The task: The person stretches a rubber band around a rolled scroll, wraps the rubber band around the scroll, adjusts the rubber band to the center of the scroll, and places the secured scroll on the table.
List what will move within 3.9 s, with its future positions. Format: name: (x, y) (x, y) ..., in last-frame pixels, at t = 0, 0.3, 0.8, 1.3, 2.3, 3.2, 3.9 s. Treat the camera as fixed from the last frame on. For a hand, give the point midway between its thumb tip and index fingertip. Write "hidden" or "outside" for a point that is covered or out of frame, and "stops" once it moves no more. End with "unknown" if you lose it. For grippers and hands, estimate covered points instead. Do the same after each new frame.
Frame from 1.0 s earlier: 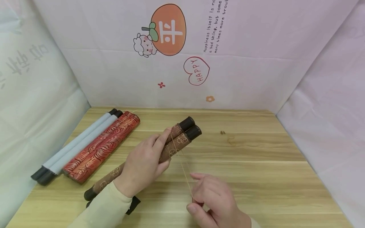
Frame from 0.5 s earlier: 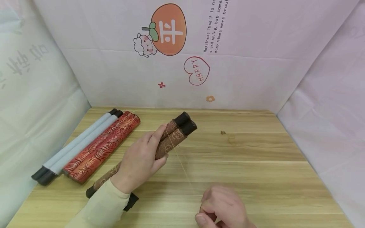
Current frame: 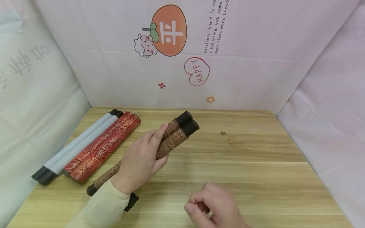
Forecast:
brown patterned scroll: (143, 158) (147, 160) (146, 156) (152, 155) (149, 164) (141, 164) (139, 164)
yellow rubber band: (181, 163) (174, 168) (187, 163) (189, 162) (197, 184) (198, 170) (197, 166)
left hand: (171, 140) (174, 143) (171, 141) (170, 146) (176, 162) (183, 166) (184, 164)
right hand: (192, 206) (179, 218) (211, 201) (229, 169) (211, 161) (195, 159) (192, 160)

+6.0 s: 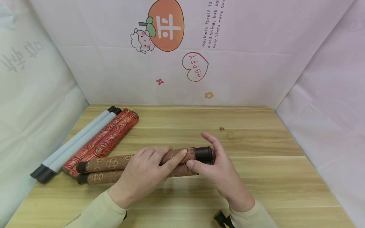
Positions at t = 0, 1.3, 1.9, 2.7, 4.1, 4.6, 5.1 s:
brown patterned scroll: (145, 166) (150, 170) (152, 169) (159, 171) (176, 162) (176, 162) (179, 159)
yellow rubber band: (190, 158) (184, 157) (182, 157) (186, 156) (207, 148) (208, 146) (205, 146)
left hand: (180, 157) (180, 160) (181, 158) (184, 157) (170, 166) (172, 165) (174, 164)
right hand: (199, 147) (186, 159) (186, 156) (186, 150) (207, 142) (206, 141) (197, 147)

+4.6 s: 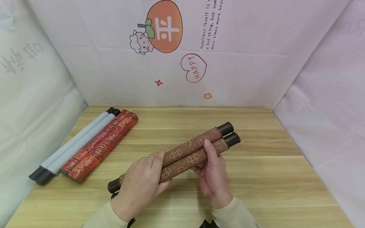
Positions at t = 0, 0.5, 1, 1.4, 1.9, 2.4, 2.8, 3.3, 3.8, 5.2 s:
brown patterned scroll: (176, 162) (178, 159) (178, 160) (178, 161) (180, 161) (180, 160) (180, 160) (182, 162) stops
yellow rubber band: (206, 146) (204, 146) (203, 146) (202, 146) (197, 149) (195, 150) (194, 149) (196, 151) (193, 153) (190, 151)
left hand: (171, 166) (173, 164) (173, 165) (174, 166) (176, 166) (175, 164) (175, 164) (178, 165) stops
right hand: (205, 141) (196, 147) (206, 140) (205, 139) (197, 145) (188, 150) (198, 143) (200, 140) (193, 145) (196, 142)

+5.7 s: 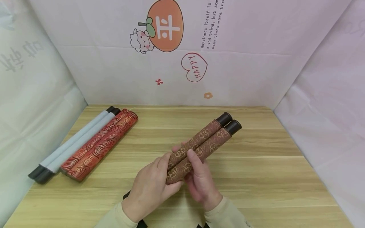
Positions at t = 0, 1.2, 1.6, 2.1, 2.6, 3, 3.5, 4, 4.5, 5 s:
brown patterned scroll: (184, 160) (184, 160) (183, 161) (184, 162) (183, 162) (183, 162) (183, 162) (178, 155) stops
yellow rubber band: (189, 153) (187, 157) (186, 158) (186, 159) (185, 159) (184, 160) (184, 160) (180, 155) stops
left hand: (179, 167) (180, 166) (178, 164) (179, 164) (179, 164) (180, 165) (180, 165) (174, 159) stops
right hand: (188, 147) (181, 153) (189, 149) (190, 148) (184, 152) (183, 153) (183, 153) (188, 159) (190, 161) (192, 163)

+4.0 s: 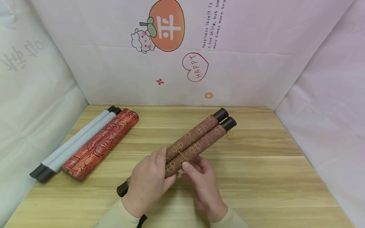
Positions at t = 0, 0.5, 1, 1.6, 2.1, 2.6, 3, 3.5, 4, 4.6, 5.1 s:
brown patterned scroll: (179, 155) (176, 153) (176, 154) (174, 154) (175, 156) (175, 154) (181, 156) (188, 161) (192, 161) (191, 157) (187, 154)
yellow rubber band: (181, 155) (180, 154) (180, 153) (178, 151) (178, 152) (178, 150) (181, 153) (190, 159) (194, 156) (192, 151) (188, 148)
left hand: (175, 159) (173, 158) (172, 158) (172, 158) (179, 164) (180, 162) (183, 165) (185, 167) (196, 173) (198, 175) (197, 171)
right hand: (189, 159) (191, 161) (193, 164) (190, 159) (192, 158) (192, 156) (187, 152) (188, 151) (193, 152) (189, 154) (186, 156)

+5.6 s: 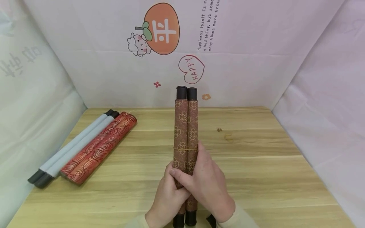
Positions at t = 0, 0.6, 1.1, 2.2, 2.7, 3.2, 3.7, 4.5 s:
brown patterned scroll: (185, 155) (185, 156) (189, 155) (186, 153) (192, 153) (214, 142) (252, 132) (266, 134)
yellow rubber band: (186, 149) (186, 151) (190, 154) (187, 150) (192, 147) (213, 134) (251, 126) hidden
left hand: (194, 170) (188, 167) (189, 169) (188, 169) (196, 171) (201, 179) (194, 190) (195, 201)
right hand: (186, 155) (186, 151) (193, 143) (186, 157) (191, 156) (217, 147) (254, 136) (271, 140)

